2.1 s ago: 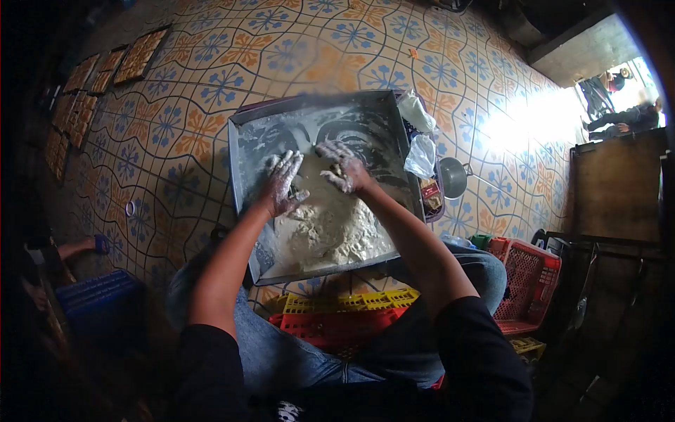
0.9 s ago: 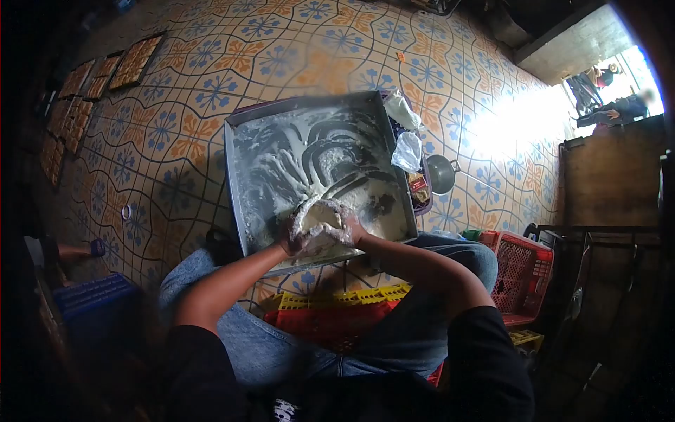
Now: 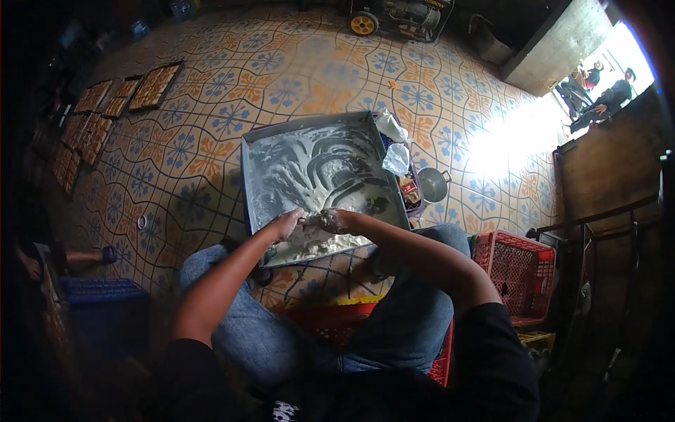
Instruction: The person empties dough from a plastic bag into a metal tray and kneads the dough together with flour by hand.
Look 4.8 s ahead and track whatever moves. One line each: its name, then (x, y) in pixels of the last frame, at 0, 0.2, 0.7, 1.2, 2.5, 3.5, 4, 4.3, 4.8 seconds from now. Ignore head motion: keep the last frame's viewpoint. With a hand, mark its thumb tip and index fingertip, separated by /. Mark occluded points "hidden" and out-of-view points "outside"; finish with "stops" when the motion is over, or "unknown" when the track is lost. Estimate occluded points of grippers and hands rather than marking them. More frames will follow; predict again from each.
lumpy white dough: (316, 234) (319, 230) (320, 230) (311, 226) (307, 228) (315, 227) (320, 224) (317, 229) (328, 224)
left hand: (301, 209)/(306, 219) (306, 210)/(304, 213) (307, 214)/(304, 211) (305, 203)/(306, 208) (300, 205)/(299, 211) (308, 215)/(308, 221) (297, 223)/(291, 221) (298, 226)/(291, 222) (302, 227)/(296, 221)
right hand: (315, 227)/(309, 226) (332, 217)/(330, 213) (326, 222)/(329, 214) (311, 238)/(303, 227) (316, 236)/(309, 229) (320, 230)/(318, 218) (319, 198)/(318, 189) (323, 220)/(322, 215) (341, 196)/(341, 192)

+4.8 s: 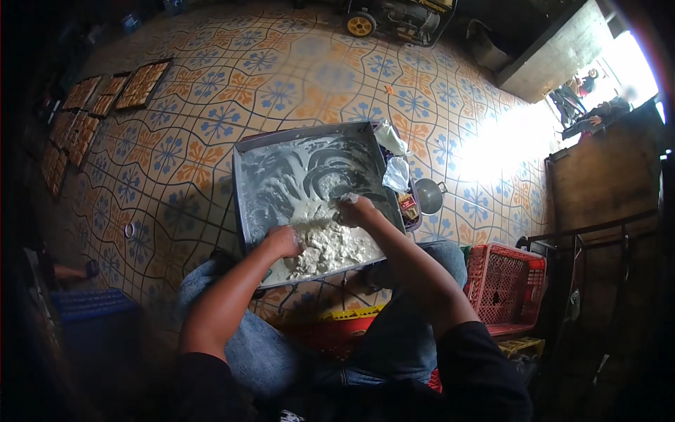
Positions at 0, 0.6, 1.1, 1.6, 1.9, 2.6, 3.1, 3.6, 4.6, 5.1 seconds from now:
lumpy white dough: (327, 245) (332, 243) (326, 247) (318, 247) (324, 241) (320, 242) (320, 240) (314, 238) (310, 230) (300, 248)
left hand: (301, 249)/(293, 242) (304, 249)/(295, 241) (301, 245)/(293, 238) (302, 244)/(293, 239) (302, 244)/(294, 236) (297, 239)/(294, 220) (292, 242)/(290, 236) (295, 227)/(295, 223) (287, 205)/(287, 190) (310, 215)/(305, 197)
right hand: (341, 216)/(340, 211) (346, 213)/(350, 207) (345, 217)/(346, 209) (328, 241)/(328, 235) (337, 213)/(339, 208) (323, 209)/(325, 199) (322, 211)/(327, 204) (323, 226)/(313, 211) (315, 229)/(305, 216) (364, 186)/(334, 188)

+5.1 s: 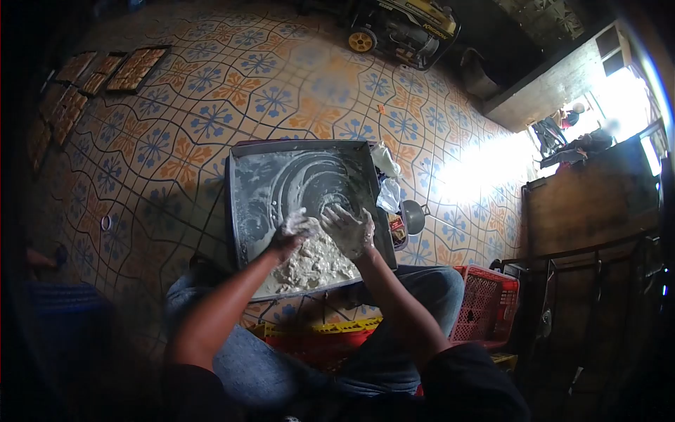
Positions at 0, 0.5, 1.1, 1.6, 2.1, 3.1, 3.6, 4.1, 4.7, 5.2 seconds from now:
lumpy white dough: (313, 261) (313, 261) (320, 255) (326, 254) (327, 243) (330, 240) (329, 242) (330, 258) (338, 272) (338, 272)
clear plastic bag of white flour: (385, 161) (385, 161) (385, 161) (385, 161) (385, 160) (388, 165) (391, 158) (356, 201) (355, 207) (338, 212)
left hand: (311, 231)/(305, 212) (316, 227)/(317, 225) (314, 240)/(307, 230) (305, 262)/(305, 234) (306, 258)/(306, 230) (309, 254)/(310, 225) (306, 251)/(305, 222) (296, 249)/(292, 220) (307, 241)/(306, 227) (315, 229)/(317, 211)
right hand: (366, 207)/(335, 205) (343, 222)/(309, 209) (327, 263)/(333, 255) (345, 253)/(344, 241) (390, 158)/(399, 153) (383, 171)/(392, 160) (389, 165)/(395, 154) (370, 211)/(368, 196) (369, 215)/(369, 203) (361, 225)/(362, 211)

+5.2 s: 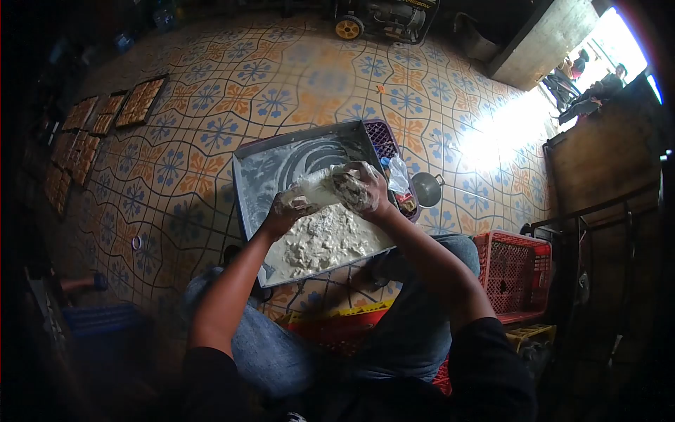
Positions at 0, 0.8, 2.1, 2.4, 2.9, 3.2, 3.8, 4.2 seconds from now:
clear plastic bag of white flour: (325, 188) (327, 195) (323, 198) (323, 199) (329, 192) (322, 196) (321, 195) (315, 198)
left hand: (308, 207)/(308, 191) (315, 211)/(318, 201) (314, 215)/(313, 201) (314, 220)/(315, 205) (306, 212)/(305, 201) (313, 211)/(312, 200) (299, 200)/(322, 202) (310, 205)/(324, 208)
right hand: (342, 195)/(338, 180) (341, 197)/(332, 193) (337, 206)/(331, 195) (336, 210)/(328, 200) (342, 202)/(334, 191) (335, 209)/(328, 200) (332, 215)/(325, 205) (326, 217)/(319, 209)

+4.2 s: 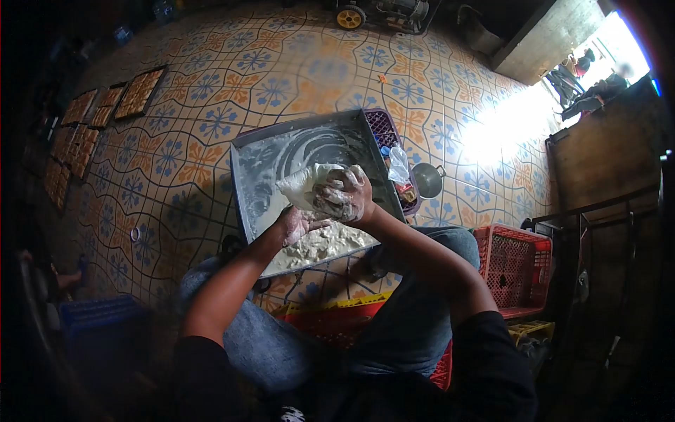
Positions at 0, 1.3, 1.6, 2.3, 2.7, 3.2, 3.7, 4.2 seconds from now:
lumpy white dough: (319, 238) (319, 238) (319, 238) (319, 221) (304, 220) (316, 217) stops
clear plastic bag of white flour: (311, 187) (352, 159) (384, 128) stops
left hand: (307, 194)/(322, 197) (312, 195)/(321, 202) (309, 200)/(317, 207) (310, 213)/(308, 207) (295, 217)/(293, 200) (302, 242)/(302, 224) (284, 238)/(279, 227) (303, 248)/(303, 227)
right hand: (323, 207)/(315, 198) (353, 158)/(354, 150) (383, 125)/(384, 120) (319, 202)/(318, 180) (317, 226)/(318, 226) (332, 229)/(331, 218) (332, 234)/(332, 231) (327, 227)/(329, 229)

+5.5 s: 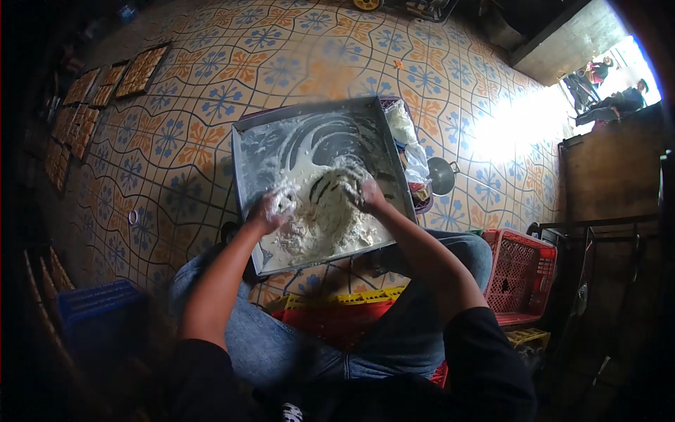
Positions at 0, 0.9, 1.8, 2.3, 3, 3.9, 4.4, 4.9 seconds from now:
lumpy white dough: (320, 219) (326, 225) (330, 222) (329, 236) (325, 226) (322, 233) (324, 225) (319, 230)
left hand: (291, 205)/(293, 189) (311, 249)/(311, 235) (323, 246)/(308, 233) (294, 239)/(296, 237) (291, 236)/(277, 232) (297, 241)/(288, 220) (306, 245)/(303, 228) (293, 230)/(285, 211)
right hand: (344, 187)/(343, 171) (333, 227)/(336, 223) (336, 238)/(350, 228) (312, 240)/(313, 232) (340, 225)/(350, 221) (337, 231)/(342, 217) (329, 237)/(331, 229) (334, 241)/(335, 232)

